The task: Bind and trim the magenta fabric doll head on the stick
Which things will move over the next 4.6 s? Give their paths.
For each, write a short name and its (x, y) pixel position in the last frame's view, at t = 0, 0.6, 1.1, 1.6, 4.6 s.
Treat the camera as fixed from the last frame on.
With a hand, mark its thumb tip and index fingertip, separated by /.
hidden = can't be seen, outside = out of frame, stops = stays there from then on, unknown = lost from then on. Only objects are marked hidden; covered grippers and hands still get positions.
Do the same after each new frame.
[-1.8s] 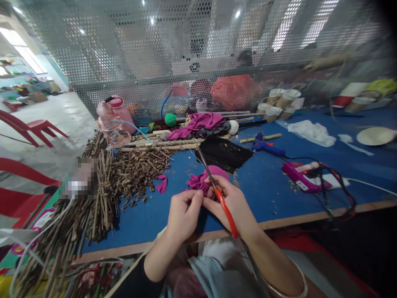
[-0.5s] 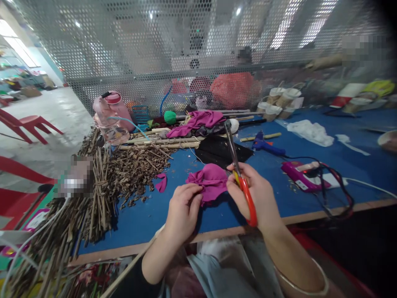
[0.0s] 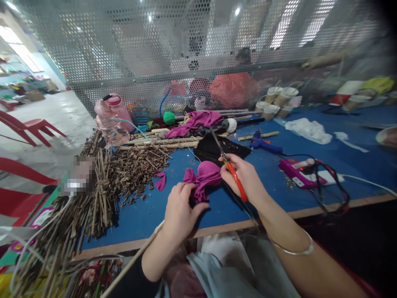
scissors with red and yellow handles: (229, 166) (202, 183) (214, 184) (210, 180) (238, 172)
magenta fabric doll head on a stick: (206, 177) (202, 174) (202, 174) (201, 175) (195, 171)
left hand: (203, 197)/(197, 188) (193, 183)/(195, 186) (195, 187)/(197, 183) (197, 189)/(196, 172) (221, 229)/(223, 237)
right hand: (223, 169)/(219, 160) (201, 186)/(198, 171) (205, 186)/(206, 171) (209, 183)/(207, 167) (204, 194)/(200, 189)

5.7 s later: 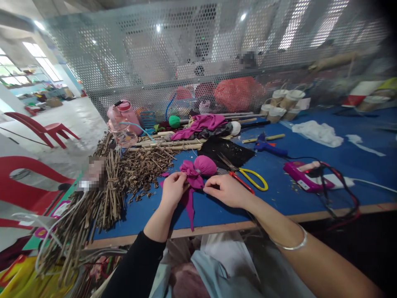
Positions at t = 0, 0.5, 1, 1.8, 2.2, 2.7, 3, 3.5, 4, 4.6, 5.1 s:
magenta fabric doll head on a stick: (198, 171) (199, 172) (190, 156) (195, 178) (198, 178) (197, 171) stops
left hand: (189, 172)/(188, 177) (183, 188)/(181, 183) (179, 179)/(181, 186) (182, 192)/(183, 202) (187, 179)/(189, 177) (188, 169)/(189, 175) (184, 169)/(184, 165) (189, 178)/(193, 178) (185, 174)/(188, 174) (191, 172)/(193, 169) (189, 199)/(188, 194)

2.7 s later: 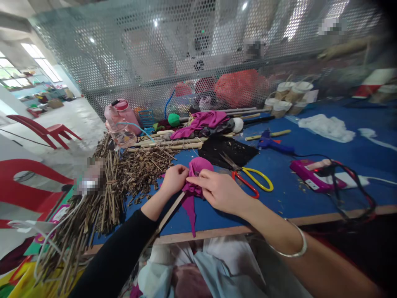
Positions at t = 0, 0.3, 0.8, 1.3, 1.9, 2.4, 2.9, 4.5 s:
magenta fabric doll head on a stick: (197, 172) (197, 175) (198, 174) (195, 173) (197, 173) (197, 174) (224, 176) (215, 177)
left hand: (188, 170)/(189, 176) (184, 170)/(184, 167) (189, 180)/(193, 179) (185, 176)/(188, 176) (191, 173)/(194, 170) (190, 202)/(188, 197) (194, 185)/(198, 183) (210, 183)/(212, 178)
right hand: (205, 186)/(189, 180) (205, 180)/(197, 180) (201, 175)/(203, 178) (205, 175)/(198, 183) (205, 174)/(195, 167) (211, 175)/(198, 168) (240, 183)/(226, 170) (226, 179)/(218, 166)

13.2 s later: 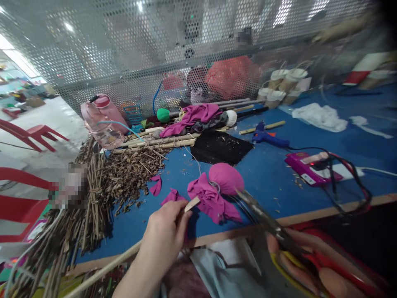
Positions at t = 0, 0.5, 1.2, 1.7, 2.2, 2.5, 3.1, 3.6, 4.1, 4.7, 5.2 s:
scissors with red and yellow handles: (288, 244) (247, 200) (249, 173) (218, 181) (219, 182) (206, 186) (216, 162) (205, 182) (215, 170) (212, 172) (212, 192)
magenta fabric doll head on a stick: (217, 190) (215, 174) (197, 180) (192, 178) stops
left hand: (187, 212)/(191, 205) (190, 202)/(193, 198) (179, 202)/(182, 205) (188, 200)/(186, 193) (185, 184)/(188, 187) (188, 186)/(192, 190) (192, 193)/(187, 187) (191, 188)/(194, 190) (187, 191)/(183, 178) (180, 199)/(185, 185) (182, 194)/(185, 182)
right hand: (310, 263)/(269, 249) (217, 206)/(230, 186) (236, 173)/(240, 162) (199, 188)/(202, 176) (201, 186)/(206, 172) (197, 188)/(196, 174) (209, 164)/(205, 150) (193, 186)/(194, 169) (211, 174)/(207, 160) (206, 175)/(204, 162) (195, 195)/(200, 176)

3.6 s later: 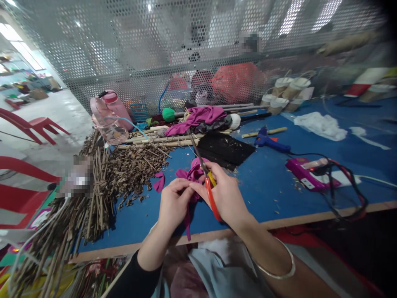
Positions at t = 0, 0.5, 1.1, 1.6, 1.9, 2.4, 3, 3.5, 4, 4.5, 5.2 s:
scissors with red and yellow handles: (208, 180) (219, 170) (216, 171) (216, 190) (205, 183) (186, 186) (220, 174) (245, 189) (241, 183) (292, 247) (292, 247)
magenta fabric doll head on a stick: (196, 174) (199, 176) (196, 174) (198, 174) (192, 176) (195, 169) (191, 174) (193, 175) (167, 157) (200, 204) (212, 224)
left hand: (195, 185)/(197, 187) (191, 188)/(188, 176) (183, 196)/(189, 182) (186, 190)/(189, 180) (183, 192)/(186, 183) (179, 186)/(183, 187) (179, 187)/(181, 181) (180, 194)/(177, 190) (152, 199)/(157, 203) (173, 287)/(177, 259) (178, 244)/(196, 220)
right hand: (198, 183)/(199, 167) (214, 173)/(212, 159) (209, 174)/(208, 162) (199, 192)/(205, 174) (202, 183)/(198, 170) (190, 187)/(182, 174) (204, 176)/(208, 170) (236, 185)/(228, 179) (234, 183)/(235, 167) (152, 266)/(164, 244) outside/(187, 292)

